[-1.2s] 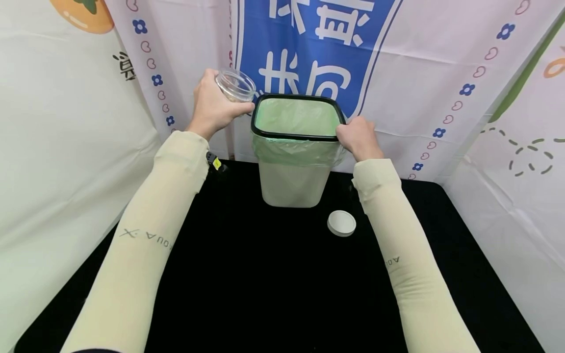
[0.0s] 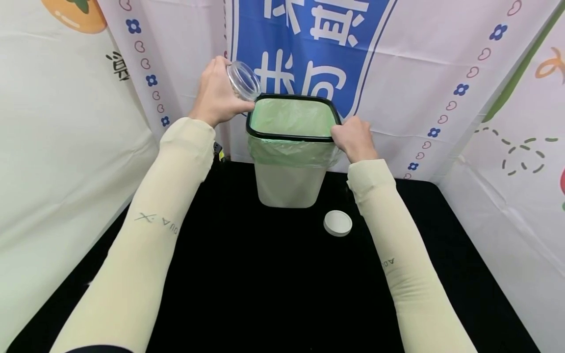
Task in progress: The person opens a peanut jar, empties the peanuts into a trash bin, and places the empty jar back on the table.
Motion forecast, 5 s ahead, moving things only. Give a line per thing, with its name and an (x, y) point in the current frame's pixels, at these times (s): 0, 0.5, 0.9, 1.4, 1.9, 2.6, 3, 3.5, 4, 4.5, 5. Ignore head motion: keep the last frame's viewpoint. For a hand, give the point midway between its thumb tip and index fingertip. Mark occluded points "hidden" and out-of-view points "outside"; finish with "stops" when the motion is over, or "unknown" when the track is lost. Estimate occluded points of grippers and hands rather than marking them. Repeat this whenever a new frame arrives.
clear plastic jar: (240, 82) (248, 83) (255, 84) (260, 85) (263, 87) (269, 90) (271, 91) (275, 92) (277, 94) (279, 95) (283, 95)
left hand: (236, 85) (242, 86) (247, 88) (251, 88) (251, 91) (254, 91) (257, 88) (260, 89) (263, 89) (262, 88) (266, 86)

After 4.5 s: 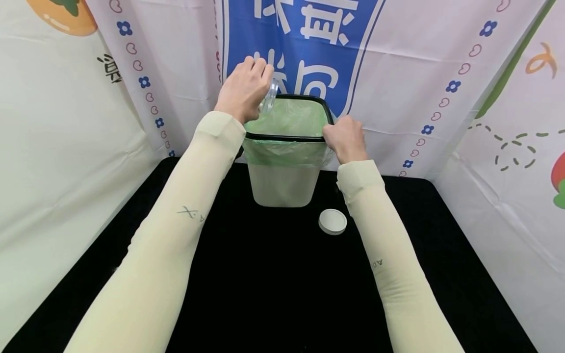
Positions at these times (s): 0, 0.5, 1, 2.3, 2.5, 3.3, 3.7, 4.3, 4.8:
clear plastic jar: (269, 95) (274, 95) (278, 94) (278, 96) (278, 95) (280, 96) (280, 99) stops
left hand: (253, 88) (257, 86) (261, 86) (261, 83) (261, 82) (266, 79) stops

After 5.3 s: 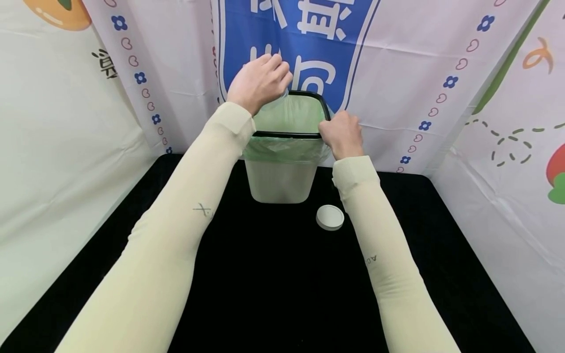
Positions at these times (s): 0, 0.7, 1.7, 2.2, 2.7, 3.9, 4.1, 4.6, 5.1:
clear plastic jar: (276, 97) (276, 94) (271, 87) (266, 84) (256, 84) (241, 78) (240, 78) (242, 79) (244, 81)
left hand: (268, 74) (261, 75) (250, 75) (245, 82) (241, 85) (237, 81) (238, 81) (243, 82) (245, 86)

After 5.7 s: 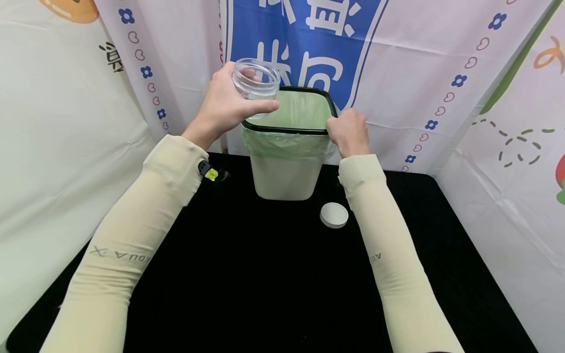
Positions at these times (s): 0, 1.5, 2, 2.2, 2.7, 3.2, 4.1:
clear plastic jar: (255, 84) (262, 120) (267, 131) (269, 135) (271, 148) (276, 158) (283, 176)
left hand: (257, 90) (267, 122) (272, 131) (273, 137) (277, 149) (281, 158) (285, 173)

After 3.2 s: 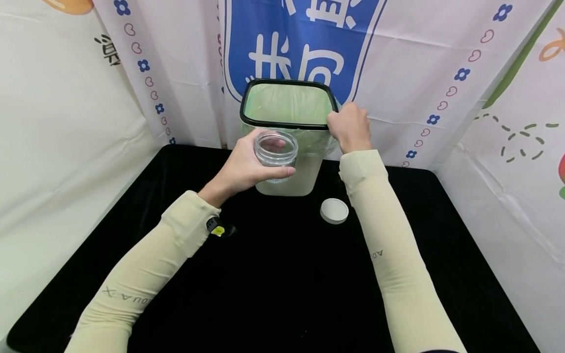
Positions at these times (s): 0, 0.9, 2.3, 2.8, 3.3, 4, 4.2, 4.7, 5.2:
clear plastic jar: (275, 154) (282, 172) (288, 196) (288, 201) (289, 205) stops
left hand: (280, 154) (285, 169) (288, 193) (288, 199) (288, 201) (288, 203) (288, 203) (287, 203) (284, 196)

